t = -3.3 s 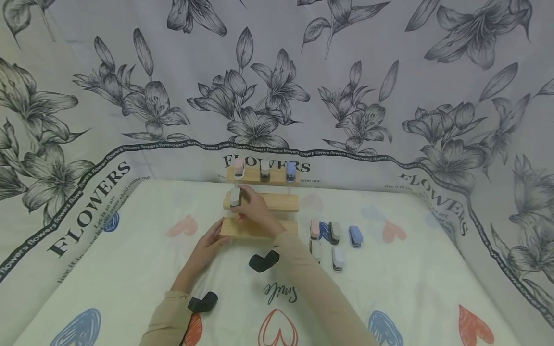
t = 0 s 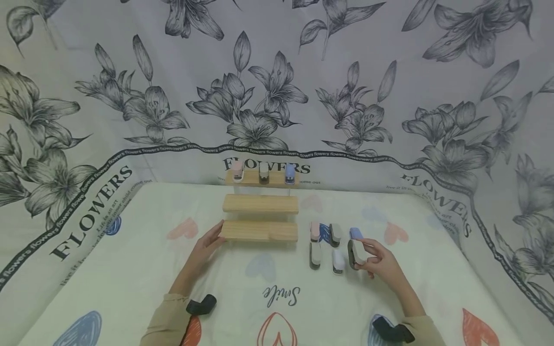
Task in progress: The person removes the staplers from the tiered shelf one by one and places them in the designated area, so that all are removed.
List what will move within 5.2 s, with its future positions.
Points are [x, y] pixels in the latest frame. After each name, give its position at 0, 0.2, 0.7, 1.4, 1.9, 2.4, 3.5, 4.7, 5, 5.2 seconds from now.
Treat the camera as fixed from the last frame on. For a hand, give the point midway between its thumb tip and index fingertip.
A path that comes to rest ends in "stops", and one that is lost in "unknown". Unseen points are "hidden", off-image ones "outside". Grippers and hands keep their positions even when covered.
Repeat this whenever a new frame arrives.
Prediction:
beige mini stapler: [357, 254] [362, 258] stops
blue mini stapler: [289, 173] [289, 173] [289, 173] [289, 173] [289, 173] [289, 173] [289, 173] [292, 176] [297, 187] [302, 204]
right hand: [354, 254] [359, 258] [359, 264] [358, 262] [358, 262] [358, 261] [341, 218] [285, 178] [291, 189] [295, 205]

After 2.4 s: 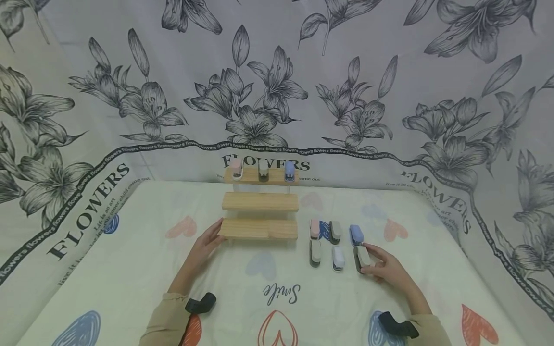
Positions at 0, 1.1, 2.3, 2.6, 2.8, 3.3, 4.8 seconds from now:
blue mini stapler: [289, 170] [289, 170] [292, 173] [297, 185] [302, 201] [315, 251] [318, 281]
right hand: [358, 258] [341, 216] [285, 176] [291, 187] [295, 203] [308, 253] [311, 283]

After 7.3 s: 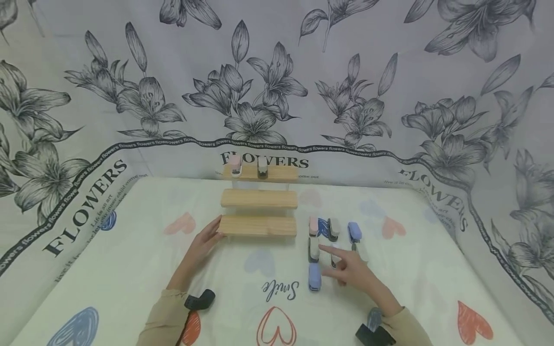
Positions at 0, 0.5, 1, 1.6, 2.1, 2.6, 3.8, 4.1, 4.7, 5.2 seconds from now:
beige mini stapler: [262, 166] [262, 166] [262, 166] [262, 165] [265, 166] [277, 183] [334, 280] [341, 284] stops
right hand: [312, 259] [280, 172] [258, 165] [254, 163] [256, 165] [272, 180] [329, 281] [336, 286] stops

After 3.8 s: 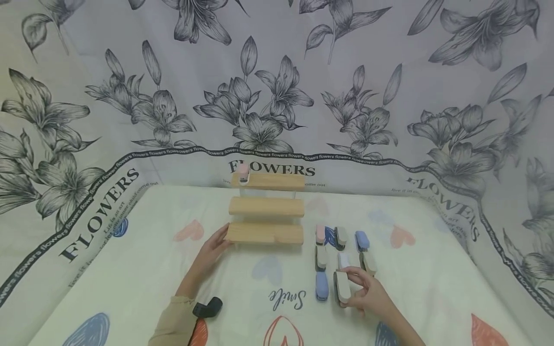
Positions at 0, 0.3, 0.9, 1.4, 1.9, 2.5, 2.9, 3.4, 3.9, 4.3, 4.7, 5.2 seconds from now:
right hand: [337, 288] [344, 294] [343, 296] [345, 295] [345, 293] [346, 293] [349, 287] [336, 239] [271, 183] [246, 168] [239, 169] [239, 171]

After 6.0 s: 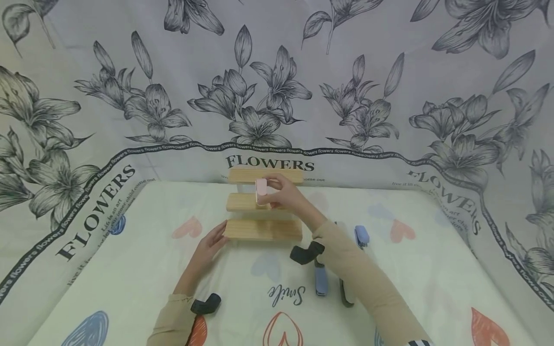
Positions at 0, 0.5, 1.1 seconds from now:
pink mini stapler: [261, 192] [307, 217] [365, 259]
right hand: [255, 189] [301, 216] [357, 258]

